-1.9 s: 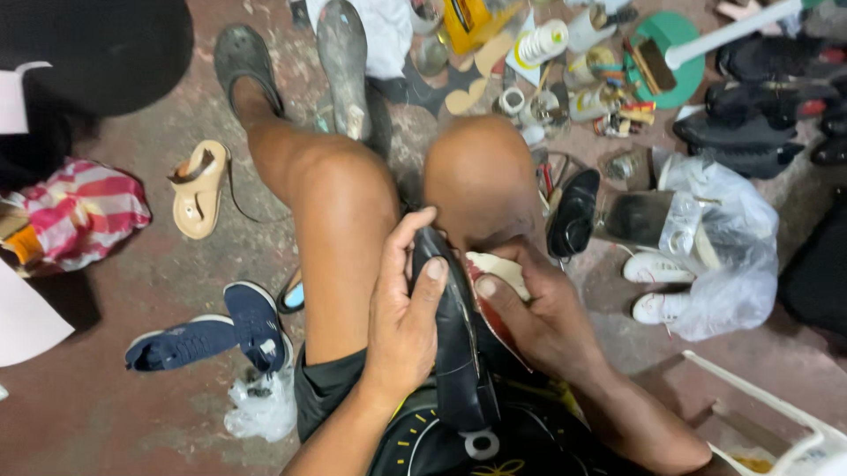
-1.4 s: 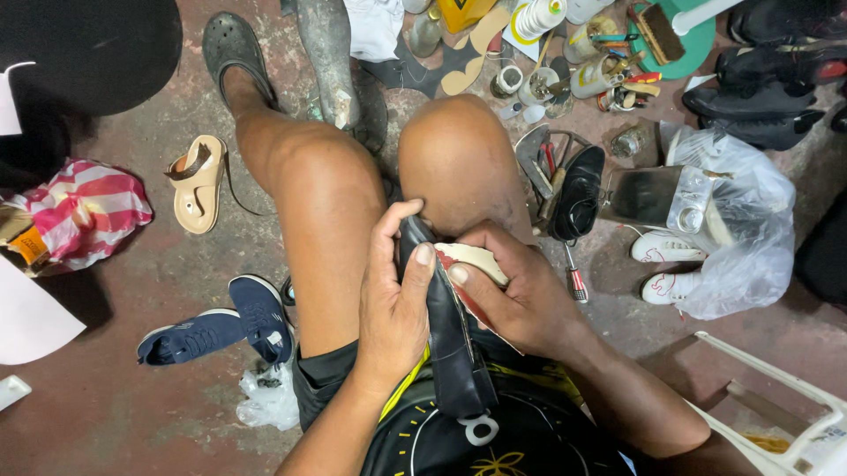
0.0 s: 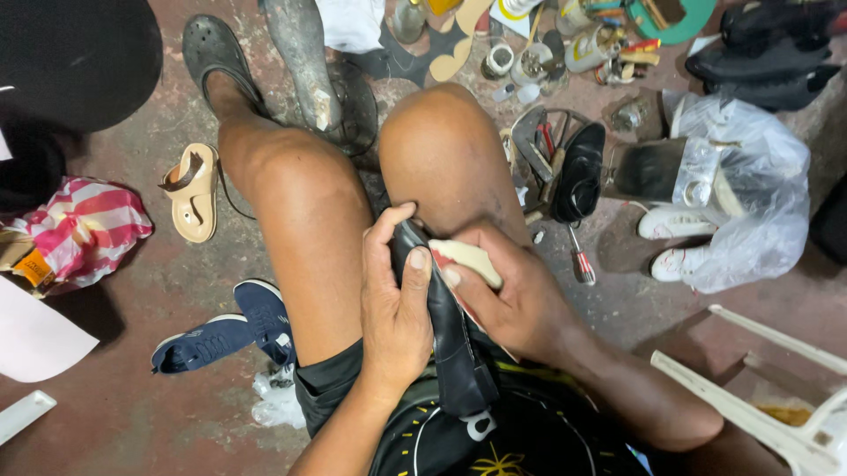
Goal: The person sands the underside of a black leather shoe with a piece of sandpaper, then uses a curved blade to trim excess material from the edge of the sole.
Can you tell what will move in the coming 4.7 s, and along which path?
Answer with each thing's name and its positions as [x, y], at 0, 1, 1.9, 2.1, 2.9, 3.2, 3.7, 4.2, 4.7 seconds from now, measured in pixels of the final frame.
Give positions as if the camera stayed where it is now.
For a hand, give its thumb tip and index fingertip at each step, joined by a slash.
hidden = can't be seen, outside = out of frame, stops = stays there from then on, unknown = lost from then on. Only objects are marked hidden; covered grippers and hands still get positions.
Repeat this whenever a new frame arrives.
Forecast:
red sandpaper folded around a pale block: [464, 272] [467, 273] [465, 270] [461, 260] [467, 247] [463, 256] [471, 279] [459, 251] [468, 269]
right hand: [447, 269]/[443, 253] [441, 264]/[438, 245] [447, 270]/[444, 251] [447, 260]/[446, 243] [451, 250]/[452, 229] [453, 267]/[452, 249] [452, 274]/[448, 255] [447, 256]/[446, 235] [448, 267]/[444, 244]

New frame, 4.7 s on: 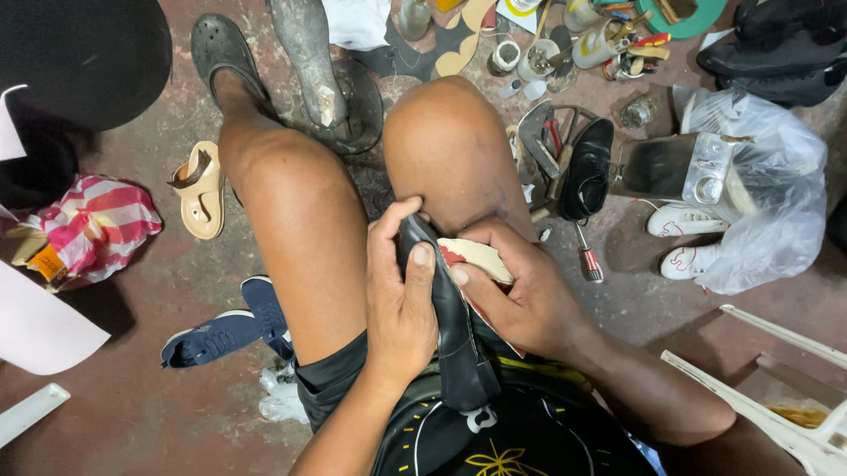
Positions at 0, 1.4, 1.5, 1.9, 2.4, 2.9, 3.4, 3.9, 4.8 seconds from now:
black leather shoe: [453, 316] [450, 316] [451, 317] [454, 321] [450, 320] [452, 320] [446, 318] [457, 324] [407, 313]
red sandpaper folded around a pale block: [472, 268] [465, 256] [461, 258] [463, 261] [464, 262] [465, 264] [465, 265] [466, 259] [503, 289]
left hand: [423, 244]/[414, 204] [417, 248]/[410, 206] [417, 248]/[410, 206] [421, 248]/[412, 209] [416, 248]/[411, 208] [419, 245]/[412, 205] [410, 252]/[409, 208] [427, 255]/[424, 213] [306, 251]/[344, 199]
right hand: [452, 266]/[449, 243] [455, 259]/[453, 232] [448, 268]/[447, 243] [450, 265]/[449, 242] [451, 265]/[451, 239] [450, 265]/[447, 242] [451, 268]/[445, 245] [449, 260]/[448, 239] [472, 326]/[472, 271]

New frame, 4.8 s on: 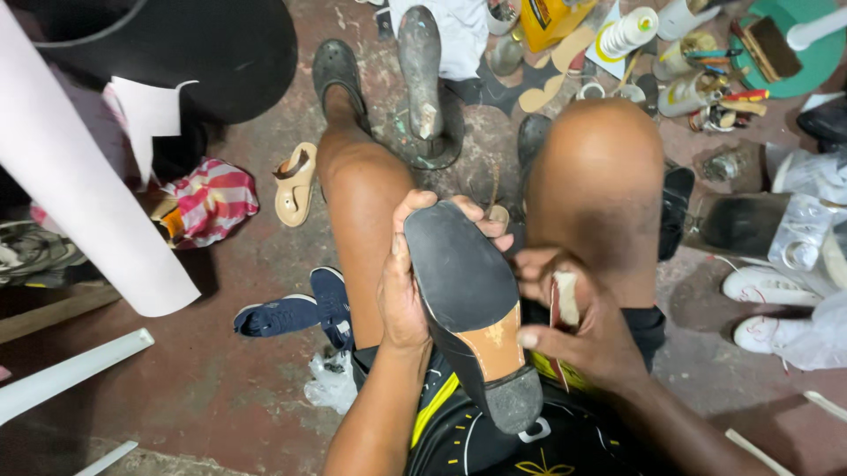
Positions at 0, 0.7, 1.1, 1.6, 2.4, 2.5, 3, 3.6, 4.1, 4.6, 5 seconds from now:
black leather shoe: [472, 307] [487, 289] [484, 283] [477, 276] [477, 291] [477, 290] [477, 293] [459, 294] [477, 280] [468, 269] [468, 273]
red sandpaper folded around a pale block: [562, 307] [541, 309] [542, 306] [540, 303] [536, 307] [537, 305] [538, 308] [530, 310] [540, 300] [531, 295] [531, 298]
left hand: [395, 236]/[433, 198] [447, 262]/[418, 169] [395, 226]/[406, 180] [425, 261]/[417, 249] [419, 268]/[412, 266] [413, 270]/[407, 267] [412, 267]/[405, 257] [403, 264]/[397, 263] [368, 259]/[374, 262] [463, 281]/[432, 251] [459, 281]/[426, 260]
right hand: [527, 337]/[533, 286] [528, 331]/[487, 271] [524, 327]/[502, 275] [508, 325]/[522, 298] [514, 333]/[504, 293] [515, 331]/[504, 292] [515, 336]/[513, 300] [498, 342]/[516, 313] [517, 322]/[502, 280] [493, 316]/[505, 284] [496, 320]/[512, 291]

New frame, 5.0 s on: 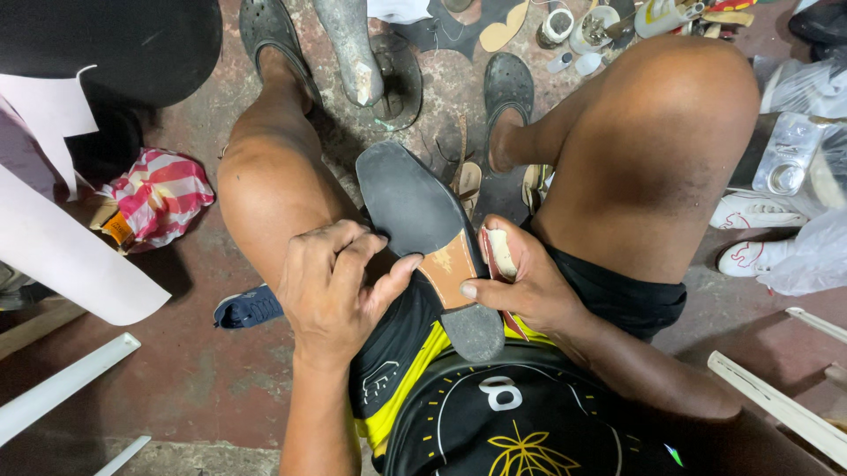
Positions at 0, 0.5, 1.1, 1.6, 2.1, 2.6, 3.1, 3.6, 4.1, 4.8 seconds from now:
black leather shoe: [430, 245] [407, 260] [414, 266] [403, 255] [409, 252] [428, 238] [457, 205] [456, 193] [468, 190] [503, 182]
red sandpaper folded around a pale block: [499, 262] [488, 280] [496, 280] [480, 292] [465, 300] [469, 287] [498, 251] [497, 243] [512, 236] [549, 220]
left hand: [417, 257]/[374, 240] [347, 223]/[333, 178] [322, 216]/[338, 191] [323, 219]/[323, 208] [339, 252]/[312, 215] [309, 268]/[295, 235] [357, 276]/[329, 232] [358, 270]/[316, 222] [361, 266]/[325, 223] [422, 249]/[410, 173]
right hand: [465, 290]/[479, 257] [458, 316]/[475, 283] [466, 315]/[482, 282] [445, 301]/[469, 282] [462, 299]/[474, 284] [486, 283]/[488, 265] [530, 232]/[528, 226] [535, 221]/[527, 217] [532, 211]/[527, 198] [577, 200]/[563, 184]

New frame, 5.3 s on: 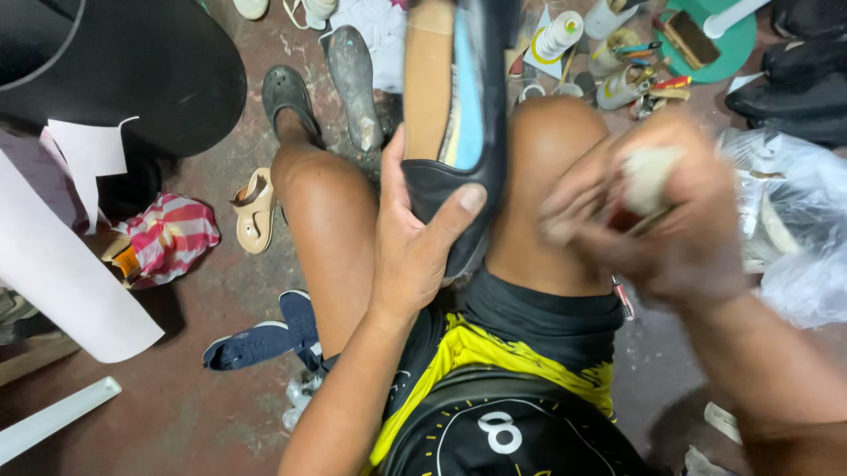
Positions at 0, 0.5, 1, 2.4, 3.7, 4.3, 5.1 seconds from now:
black leather shoe: [454, 132] [424, 99] [446, 111] [434, 185] [444, 144] [446, 159] [435, 157]
red sandpaper folded around a pale block: [641, 188] [567, 233] [576, 237] [565, 227] hidden hidden hidden
curved steel blade: hidden hidden hidden [580, 157] [578, 152] [636, 199] [578, 229]
left hand: [477, 191]/[423, 118] [446, 161]/[441, 134] [464, 163]/[461, 137] [465, 188]/[455, 180] [507, 175]/[491, 165] [528, 188]/[511, 182] [514, 185]/[494, 179]
right hand: [541, 212]/[602, 158] [502, 247]/[548, 214] [512, 238]/[563, 212] [558, 228]/[562, 222] [567, 184]/[573, 178] [601, 207]/[604, 183] [547, 214]/[542, 163]

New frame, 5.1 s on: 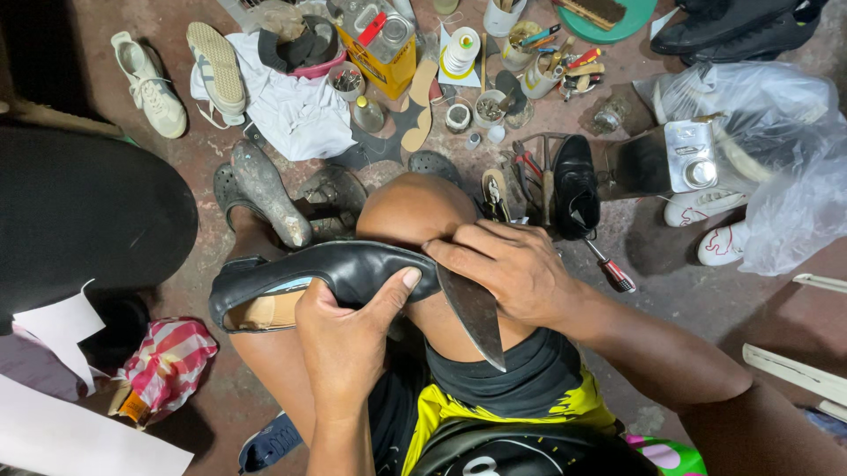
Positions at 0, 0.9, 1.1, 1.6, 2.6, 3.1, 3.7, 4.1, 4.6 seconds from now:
curved steel blade: [472, 309] [494, 305] [486, 312] [484, 321] [479, 315] [476, 310] [474, 306] [508, 297] [474, 327]
left hand: [411, 272]/[392, 271] [417, 276]/[398, 271] [417, 276]/[401, 272] [418, 278]/[401, 272] [419, 277]/[401, 274] [421, 280]/[404, 274] [426, 283]/[406, 276] [421, 282]/[401, 277] [414, 275]/[398, 271]
right hand: [456, 283]/[430, 243] [468, 285]/[445, 243] [467, 287]/[440, 244] [463, 287]/[436, 249] [464, 280]/[434, 240] [465, 277]/[433, 238] [475, 280]/[435, 240] [475, 269]/[449, 242] [458, 290]/[436, 247]

